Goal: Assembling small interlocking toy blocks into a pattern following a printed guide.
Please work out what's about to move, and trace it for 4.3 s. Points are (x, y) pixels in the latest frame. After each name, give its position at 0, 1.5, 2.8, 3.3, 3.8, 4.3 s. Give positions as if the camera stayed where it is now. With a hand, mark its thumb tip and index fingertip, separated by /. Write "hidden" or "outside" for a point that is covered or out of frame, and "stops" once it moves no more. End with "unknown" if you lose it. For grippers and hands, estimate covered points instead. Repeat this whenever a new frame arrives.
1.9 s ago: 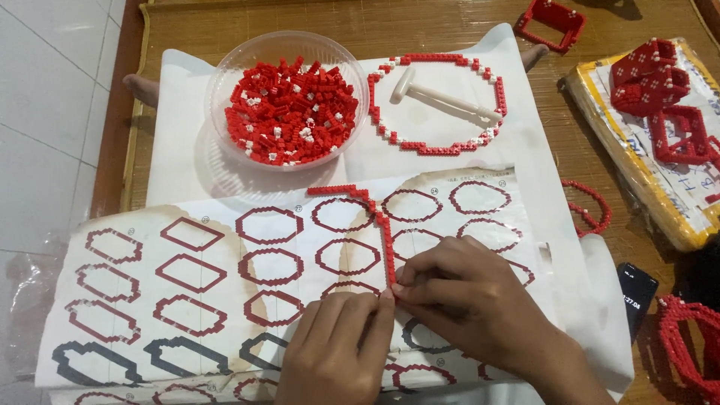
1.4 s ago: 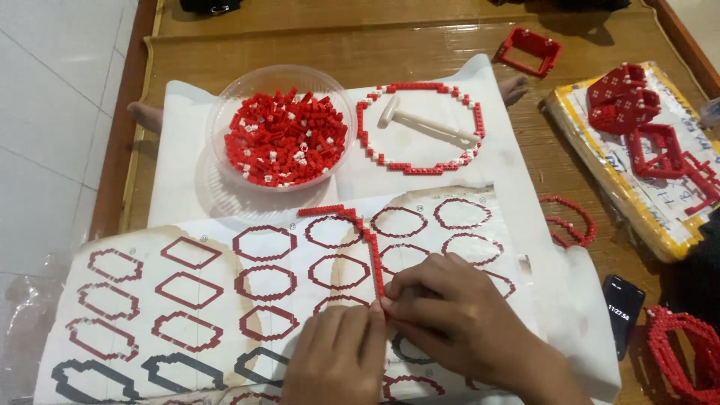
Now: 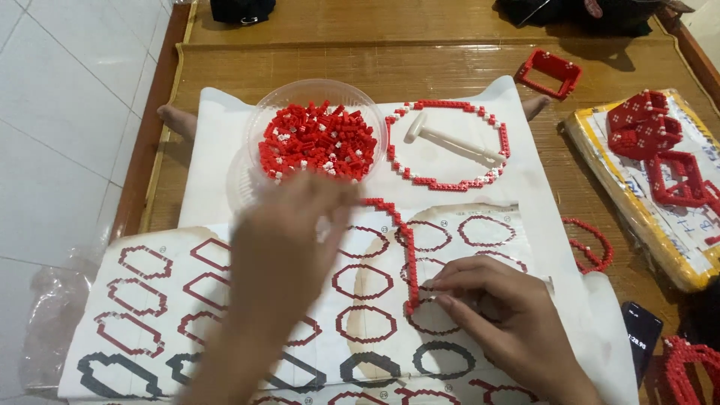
curved strip of red blocks: (408, 235) (408, 235) (408, 235) (410, 209) (368, 272) (406, 277)
tiny white block: (432, 298) (423, 303) (511, 294) (486, 298) (427, 280) (417, 275)
small red block: (409, 307) (409, 307) (409, 307) (457, 287) (411, 280) (411, 279)
left hand: (354, 200)/(348, 195) (433, 324)/(408, 305) (369, 304)/(414, 276) (450, 243)/(442, 242) (365, 289)/(398, 262) (388, 279)/(406, 272)
right hand: (441, 300)/(434, 291) (435, 320)/(433, 310) (508, 300)/(510, 293) (486, 309)/(483, 297) (439, 289)/(434, 275) (420, 280)/(419, 272)

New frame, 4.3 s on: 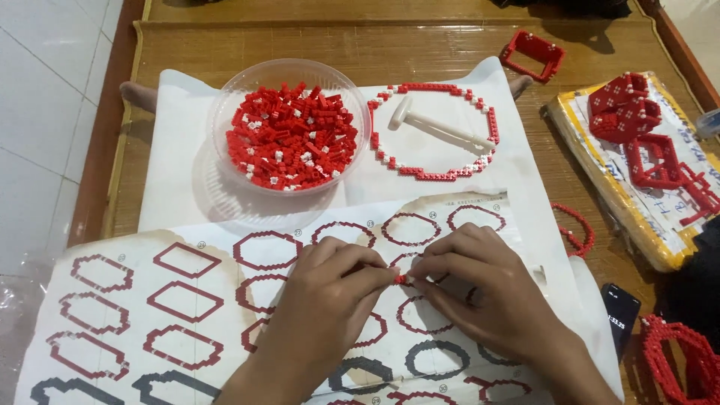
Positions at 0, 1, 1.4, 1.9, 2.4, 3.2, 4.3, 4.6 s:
curved strip of red blocks: (396, 278) (395, 277) (396, 277) (399, 284) (406, 237) (401, 223) stops
tiny white block: (409, 278) hidden hidden hidden (407, 325) (398, 307) (404, 306) (404, 306)
small red block: (402, 279) (400, 280) (402, 289) (405, 302) (408, 315) (397, 295) stops
left hand: (378, 283)/(398, 275) (381, 284)/(398, 275) (380, 286)/(394, 277) (379, 287)/(405, 280) (379, 296)/(399, 283) (385, 302)/(400, 268) (294, 144)/(309, 131) (314, 138)/(330, 123)
right hand: (412, 283)/(412, 275) (407, 282)/(405, 274) (410, 280)/(411, 283) (410, 289)/(412, 285) (409, 319)/(427, 333) (402, 318)/(412, 304) (434, 148)/(433, 147) (434, 149)/(430, 145)

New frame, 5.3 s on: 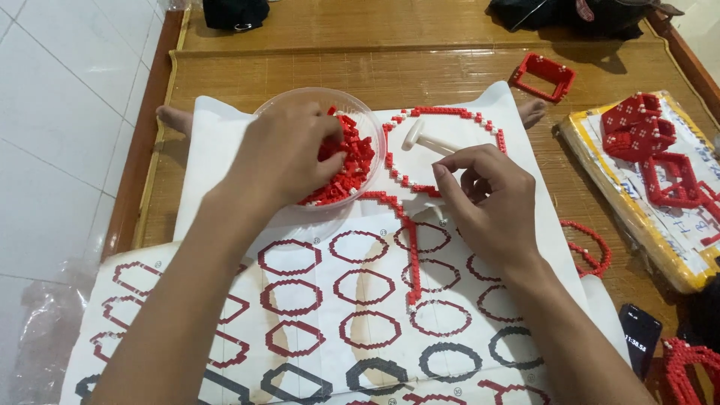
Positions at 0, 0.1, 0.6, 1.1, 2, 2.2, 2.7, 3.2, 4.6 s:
left hand: (344, 155)/(337, 140) (333, 151)/(328, 138) (344, 149)/(353, 121) (340, 136)/(353, 126) (395, 326)/(398, 311) (388, 322)/(390, 294) (389, 317)/(392, 302) (390, 321)/(392, 306) (398, 314)/(397, 297)
right hand: (441, 165)/(437, 163) (439, 165)/(437, 164) (442, 165)/(437, 165) (482, 140)/(476, 137) (577, 121)/(571, 119) (582, 122)/(577, 119) (589, 125)/(583, 122) (574, 123)/(568, 121) (411, 298)/(404, 283)

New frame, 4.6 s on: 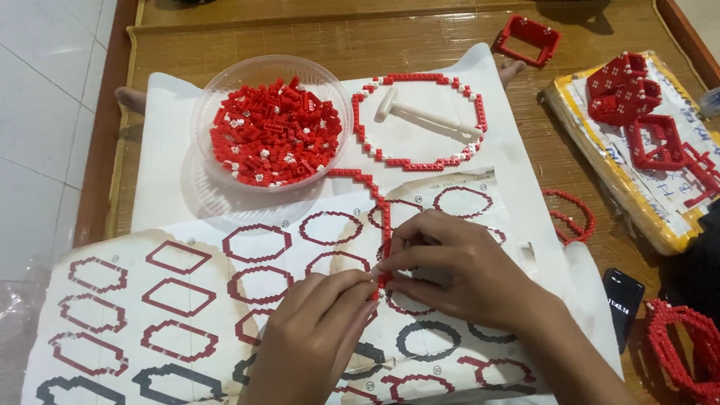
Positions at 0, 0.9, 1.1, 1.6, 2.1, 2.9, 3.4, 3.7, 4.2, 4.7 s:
curved strip of red blocks: (386, 210) (386, 210) (387, 210) (386, 212) (388, 212) (383, 208) (381, 206) (381, 206) (383, 206) (428, 175)
left hand: (373, 300)/(372, 283) (368, 291)/(371, 289) (377, 290)/(376, 292) (324, 255)/(342, 234) (259, 153)/(256, 165) (369, 314)/(367, 306) (373, 346)/(355, 333) (384, 351)/(377, 326) (383, 251)/(378, 267) (431, 238)/(429, 254)
right hand: (387, 283)/(379, 268) (388, 282)/(379, 267) (388, 284)/(386, 274) (389, 286)/(378, 273) (391, 287)/(384, 275) (394, 283)/(384, 263) (386, 355)/(379, 333) (390, 353)/(389, 333) (432, 320)/(426, 313) (436, 319)/(430, 307)

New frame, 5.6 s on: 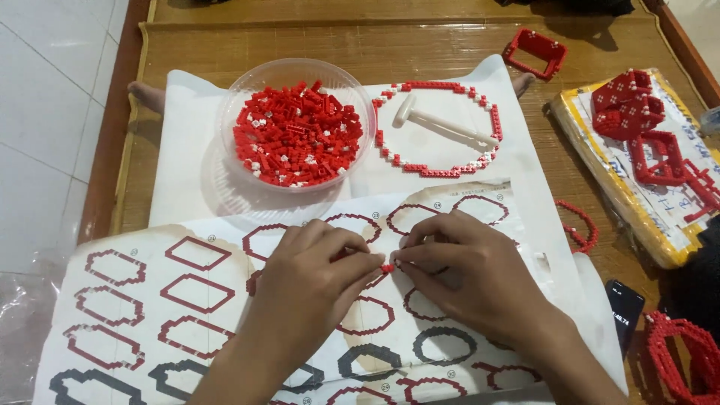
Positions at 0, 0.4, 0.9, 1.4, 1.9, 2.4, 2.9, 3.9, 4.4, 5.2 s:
curved strip of red blocks: (380, 270) (381, 265) (382, 265) (382, 264) (384, 265) (377, 267) (351, 227) (381, 225) stops
small red block: (387, 269) (388, 264) (389, 264) (389, 263) (389, 264) (385, 266) (398, 307) (381, 313) stops
tiny white block: hidden (395, 261) (397, 261) (395, 260) (395, 262) (394, 264) (391, 282) (382, 324) stops
left hand: (375, 272)/(380, 264) (376, 266)/(382, 254) (377, 266)/(383, 254) (378, 266)/(382, 254) (379, 265)/(382, 255) (374, 266)/(380, 260) (391, 297)/(400, 294) (359, 305)/(393, 280) (301, 137)/(310, 124) (339, 178)/(330, 157)
right hand: (402, 265)/(397, 261) (400, 265)/(395, 254) (399, 264)/(396, 256) (401, 264)/(398, 255) (397, 265)/(396, 261) (443, 243)/(423, 226) (562, 189)/(568, 181) (547, 199)/(549, 191) (542, 200)/(540, 192) (545, 199)/(542, 192)

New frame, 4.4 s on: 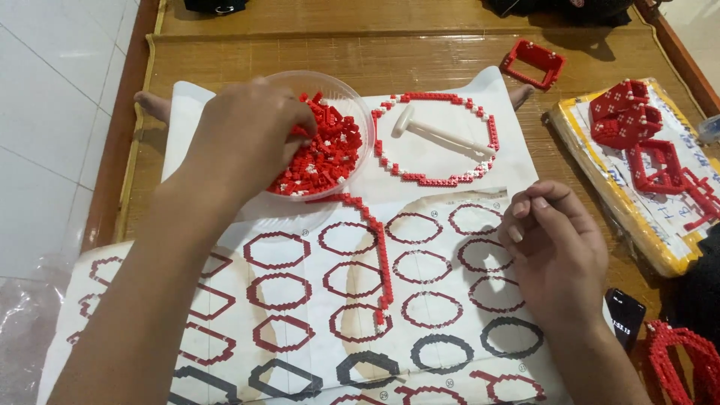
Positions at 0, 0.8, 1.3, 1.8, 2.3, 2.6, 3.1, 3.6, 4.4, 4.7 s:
small red block: hidden hidden (364, 304) (370, 324) (373, 327) (370, 326) (372, 328) stops
left hand: (301, 144)/(309, 132) (337, 184)/(329, 163) (363, 313)/(365, 295) (373, 325)/(368, 313) (374, 330)/(373, 313) (367, 325)/(373, 315) (373, 329)/(373, 316) stops
right hand: (534, 205)/(532, 197) (537, 205)/(534, 198) (532, 207)/(529, 200) (425, 299)/(426, 274) (383, 322)/(375, 299) (381, 317)/(379, 296) stops

